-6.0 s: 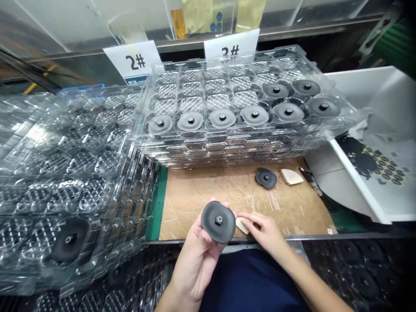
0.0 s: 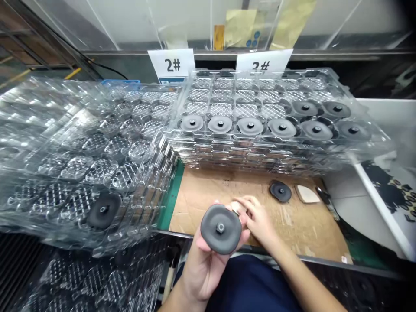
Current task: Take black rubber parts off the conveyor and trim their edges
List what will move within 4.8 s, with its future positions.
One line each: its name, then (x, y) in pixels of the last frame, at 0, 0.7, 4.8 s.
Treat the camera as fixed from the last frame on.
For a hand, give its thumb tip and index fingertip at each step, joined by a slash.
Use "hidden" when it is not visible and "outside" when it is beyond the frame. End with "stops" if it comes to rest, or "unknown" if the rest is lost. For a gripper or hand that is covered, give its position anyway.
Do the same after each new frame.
black rubber disc part: (220, 229) (237, 248) (73, 202)
left hand: (201, 239)/(213, 206) (239, 271)/(215, 223) (224, 265)/(218, 231)
right hand: (240, 207)/(236, 201) (267, 242)/(259, 236) unknown

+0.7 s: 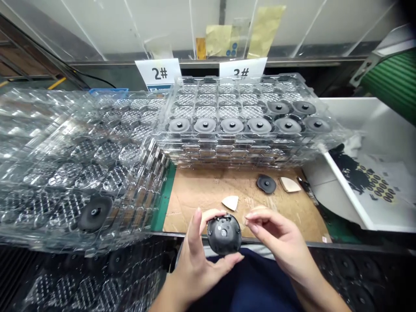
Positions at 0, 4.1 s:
black rubber disc part: (224, 234) (63, 209)
left hand: (227, 255)/(200, 210) (213, 251)/(209, 223)

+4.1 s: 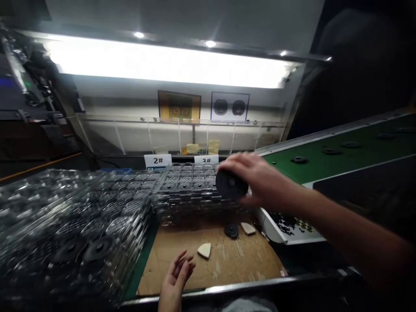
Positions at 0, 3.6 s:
black rubber disc part: (231, 184) (170, 240)
left hand: (186, 262)/(184, 252) (164, 243)/(170, 236)

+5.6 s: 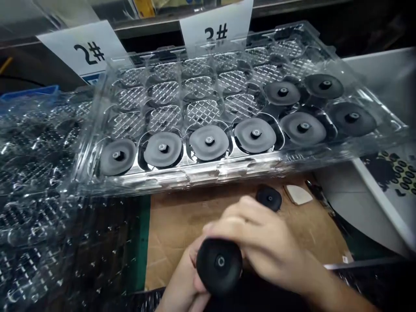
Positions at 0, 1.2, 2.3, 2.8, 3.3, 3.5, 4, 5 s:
black rubber disc part: hidden (195, 295) outside outside outside outside outside (202, 310)
white wedge sponge: (209, 228) outside hidden hidden outside (239, 278) hidden hidden
right hand: (232, 245)/(212, 248) outside/(197, 303) outside outside outside (241, 267)/(232, 261) outside outside

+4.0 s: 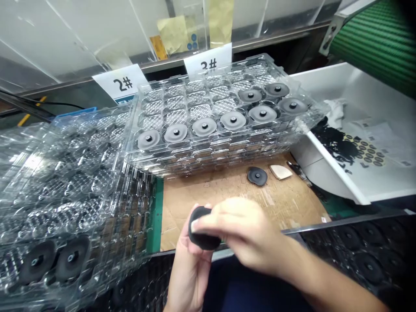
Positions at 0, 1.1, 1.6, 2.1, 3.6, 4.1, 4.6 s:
black rubber disc part: (204, 228) (204, 226) (218, 237) (219, 243) hidden (207, 240) (207, 246)
white wedge sponge: (194, 226) (207, 246) (220, 212) (209, 216) (194, 241) (248, 222) (201, 217)
left hand: (195, 236)/(192, 210) (202, 228)/(201, 208) (214, 236)/(210, 212) (219, 257)/(218, 224) unknown
right hand: (224, 230)/(203, 231) (207, 236)/(196, 239) (235, 233)/(218, 231) (228, 219)/(213, 220) (219, 250)/(203, 258) (247, 222)/(237, 215) (227, 250)/(208, 233)

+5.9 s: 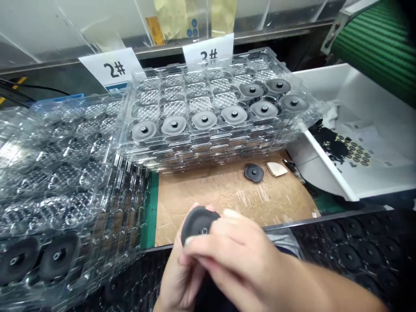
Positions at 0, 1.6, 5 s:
black rubber disc part: hidden (225, 236) (242, 206)
white wedge sponge: (189, 243) (205, 232) (236, 188)
right hand: (212, 248)/(193, 241) (234, 224)/(216, 229) unknown

